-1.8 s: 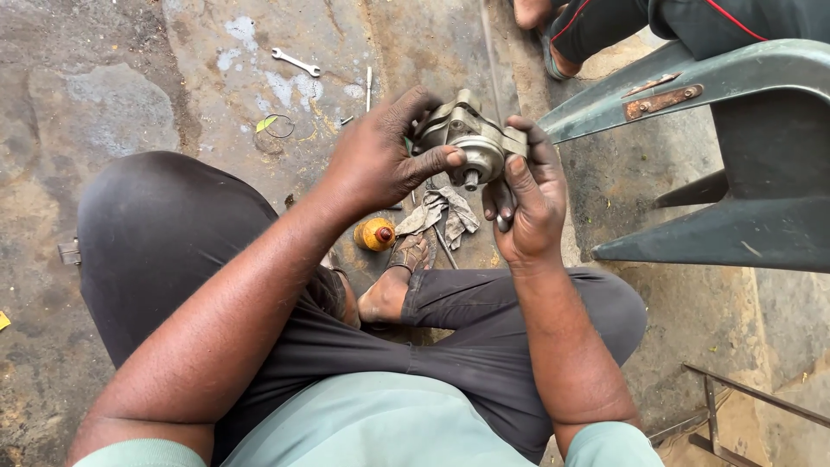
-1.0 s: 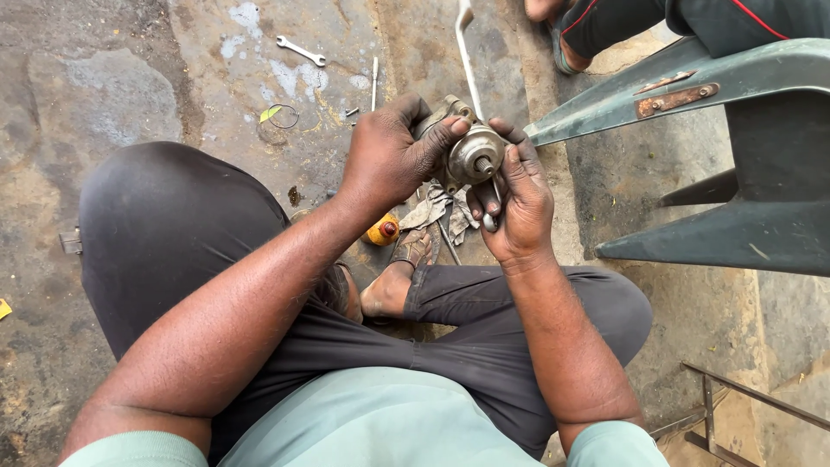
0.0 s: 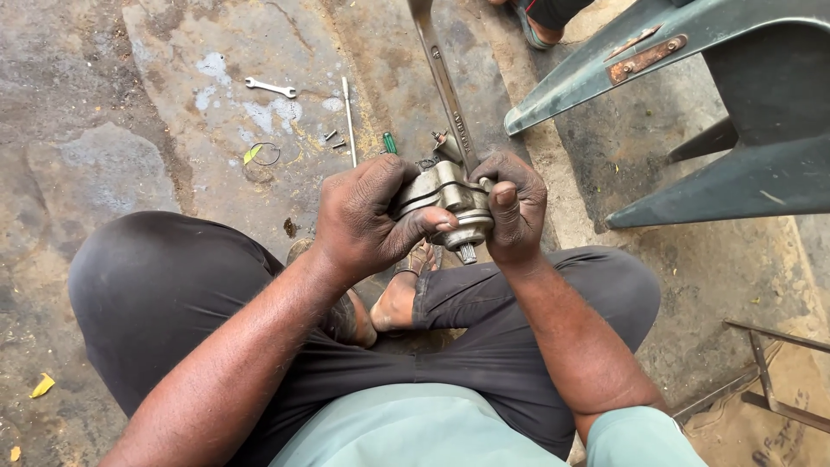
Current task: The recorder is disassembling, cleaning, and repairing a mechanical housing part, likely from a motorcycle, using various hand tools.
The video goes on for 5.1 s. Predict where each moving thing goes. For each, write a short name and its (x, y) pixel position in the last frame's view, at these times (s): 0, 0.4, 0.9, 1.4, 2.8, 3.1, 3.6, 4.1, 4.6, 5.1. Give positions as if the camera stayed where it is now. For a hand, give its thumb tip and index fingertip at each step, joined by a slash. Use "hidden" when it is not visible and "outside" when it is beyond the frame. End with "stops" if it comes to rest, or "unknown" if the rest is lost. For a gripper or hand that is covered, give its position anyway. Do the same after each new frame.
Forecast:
metal starter motor housing with shaft: (450, 205) (433, 158) (325, 137) (320, 156) (331, 147) (326, 146) (337, 151) (348, 118) (389, 105) (430, 137)
long offset ring spanner: (453, 110) (431, 100) (393, 126) (370, 134) stops
left hand: (454, 227)/(413, 186) (426, 144)/(399, 147) (308, 114)/(310, 148) (304, 142)/(297, 168) (340, 159)/(304, 153) (330, 146)/(312, 157) (339, 151)/(318, 148) (341, 107)/(332, 115) (371, 78)/(389, 89) (409, 124)/(424, 135)
right hand: (507, 191)/(475, 189) (485, 124)/(452, 146) (392, 142)/(404, 135) (437, 174)/(446, 170) (354, 152)/(359, 135) (344, 168)/(343, 164) (350, 148)/(354, 142) (366, 118)/(367, 122) (398, 127)/(419, 56) (439, 174)/(441, 116)

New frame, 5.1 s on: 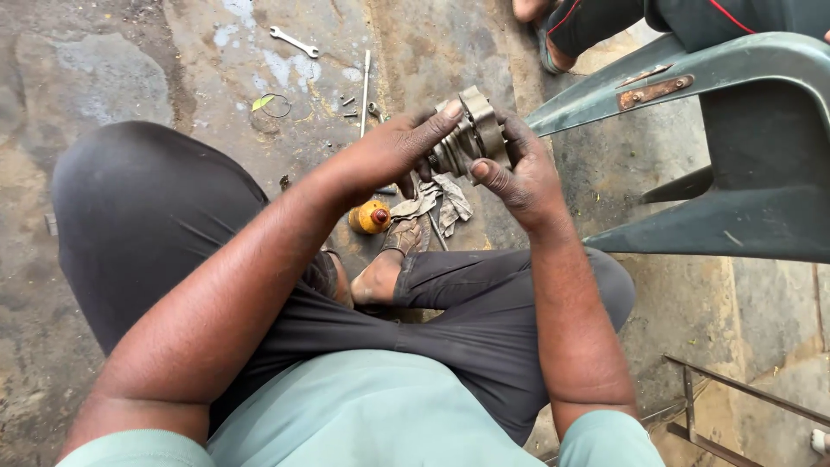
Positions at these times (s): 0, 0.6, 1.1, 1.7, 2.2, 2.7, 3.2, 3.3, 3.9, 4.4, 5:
metal starter motor housing with shaft: (467, 132) (474, 130) (471, 133) (460, 144) (469, 143) (466, 128) (471, 146) (465, 145) (462, 153) (458, 149) (462, 146)
left hand: (454, 115)/(458, 129) (456, 105)/(454, 120) (451, 109)/(458, 130) (437, 117)/(468, 113) (441, 119)/(467, 110) (466, 128)/(464, 108) (470, 138)/(464, 121) (463, 129)/(457, 114) (459, 140)/(447, 125) (453, 133)/(450, 115) (452, 115)/(445, 124)
right hand: (471, 174)/(479, 113) (513, 157)/(480, 114) (478, 171)/(486, 111) (423, 188)/(501, 100) (429, 183)/(510, 101) (428, 164)/(502, 93) (505, 134)/(494, 109) (495, 132)/(489, 108) (487, 141)/(487, 104) (470, 157)/(488, 96) (476, 148)/(484, 107)

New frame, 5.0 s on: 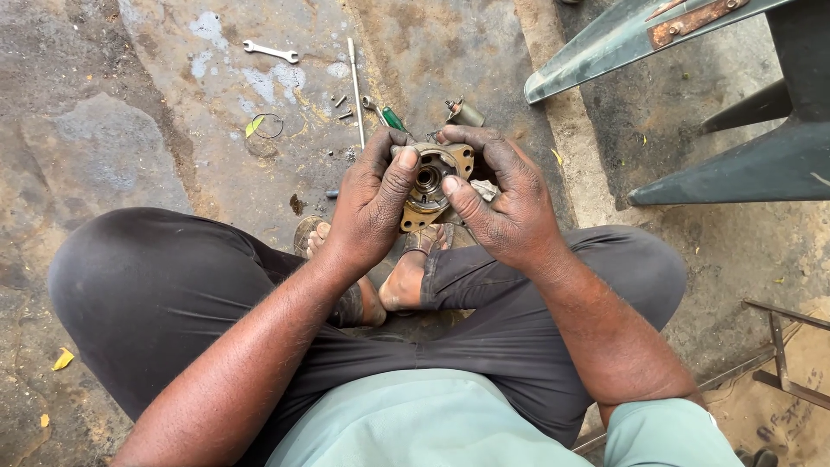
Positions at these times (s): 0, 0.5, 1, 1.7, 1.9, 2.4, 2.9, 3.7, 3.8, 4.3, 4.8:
metal starter motor housing with shaft: (433, 182) (443, 168) (424, 166) (404, 172) (410, 172) (407, 158) (388, 180) (396, 193) (397, 193) (403, 210) (418, 194)
left hand: (412, 156)/(414, 157) (429, 176)/(429, 152) (391, 177)/(400, 147) (367, 166)/(370, 152) (379, 179)/(376, 161) (357, 138)/(375, 114) (348, 119)/(392, 122) (358, 129)/(405, 140) (360, 129)/(406, 140) (394, 140)/(425, 146) (371, 121)/(432, 154)
right hand: (448, 183)/(448, 135) (464, 189)/(471, 139) (441, 195)/(453, 132) (420, 211)/(434, 145) (417, 221)/(431, 144) (404, 218)/(435, 129) (403, 240)/(417, 144) (397, 254)/(416, 164) (397, 254)/(418, 163) (411, 274)/(440, 169) (441, 239)/(442, 179)

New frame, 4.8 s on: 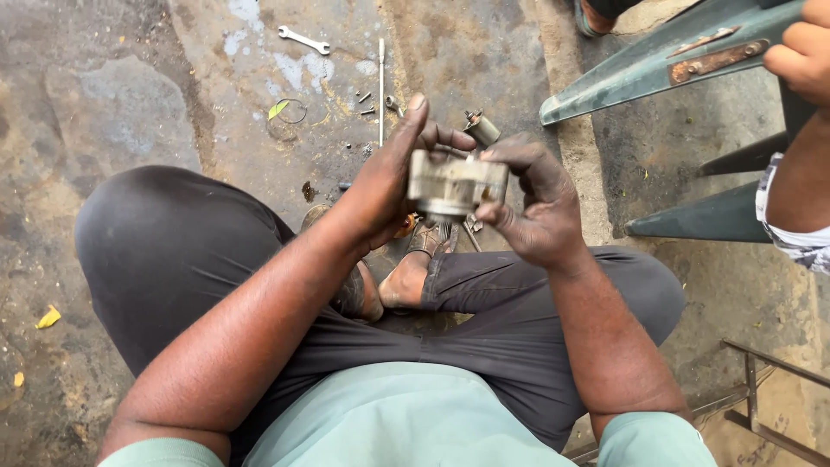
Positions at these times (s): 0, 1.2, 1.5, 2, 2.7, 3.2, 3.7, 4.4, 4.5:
metal starter motor housing with shaft: (455, 184) (458, 134) (455, 140) (477, 157) (456, 175) (474, 192) (473, 183) (483, 204) (484, 208)
left hand: (420, 106)/(469, 149) (420, 120)/(452, 127) (430, 133)/(448, 128) (475, 184)/(469, 135) (456, 156)/(451, 160) (473, 172)/(444, 183) (467, 165)/(441, 175) (498, 216)/(471, 181) (491, 207)/(469, 180)
right hand: (475, 229)/(481, 172) (482, 169)/(505, 136) (485, 173)/(501, 143) (495, 187)/(505, 137) (491, 184)/(479, 166) (503, 165)/(490, 180) (504, 150)/(495, 172) (501, 238)/(495, 157) (496, 240)/(490, 174)

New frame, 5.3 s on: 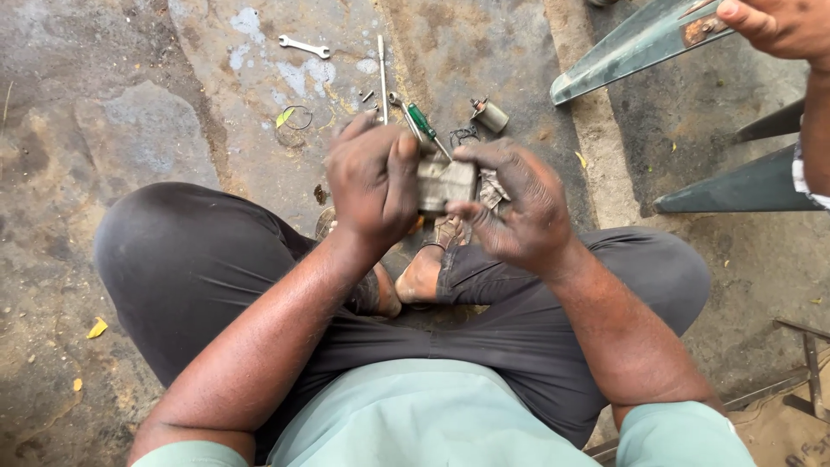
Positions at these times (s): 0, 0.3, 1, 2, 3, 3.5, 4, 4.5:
metal starter motor housing with shaft: (444, 185) (452, 137) (273, 58) (350, 78) (405, 130) stops
small steel bolt: hidden hidden (391, 165) hidden (415, 185) (413, 185) hidden hidden
left hand: (410, 135)/(419, 156) (408, 97)/(438, 120) (214, 9)/(261, 11) (322, 33)/(352, 57) (400, 111)/(407, 119) (415, 126)/(396, 111) stops
right hand: (447, 211)/(460, 156) (447, 180)/(470, 142) (422, 172)/(417, 164) (409, 144)/(409, 138) (433, 201)/(429, 187) (417, 197)/(426, 187) stops

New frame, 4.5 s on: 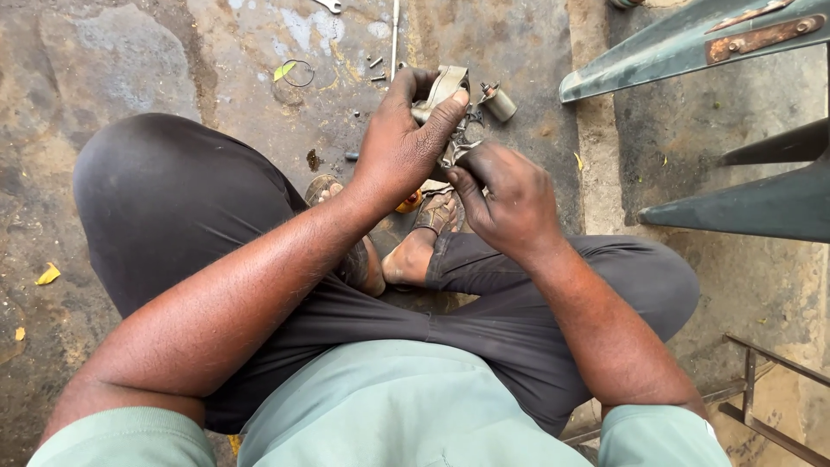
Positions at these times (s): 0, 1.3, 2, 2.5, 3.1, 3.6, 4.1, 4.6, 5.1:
metal starter motor housing with shaft: (445, 106) (449, 111) (450, 108) (448, 104) (454, 111) (449, 104) (442, 102) (432, 101) (350, 33)
left hand: (460, 98)/(435, 82) (472, 109)/(446, 90) (468, 107)/(443, 86) (466, 104)/(440, 86) (475, 112)/(443, 90) (468, 112)/(440, 86) (458, 102)/(440, 80) (443, 83)/(419, 61) outside
right hand: (447, 174)/(463, 166) (444, 175)/(467, 167) (447, 171)/(466, 162) (446, 174)/(470, 167) (447, 175)/(471, 163) (449, 173)/(469, 158) (446, 173)/(465, 154) (469, 155)/(491, 139) (474, 136)/(484, 120)

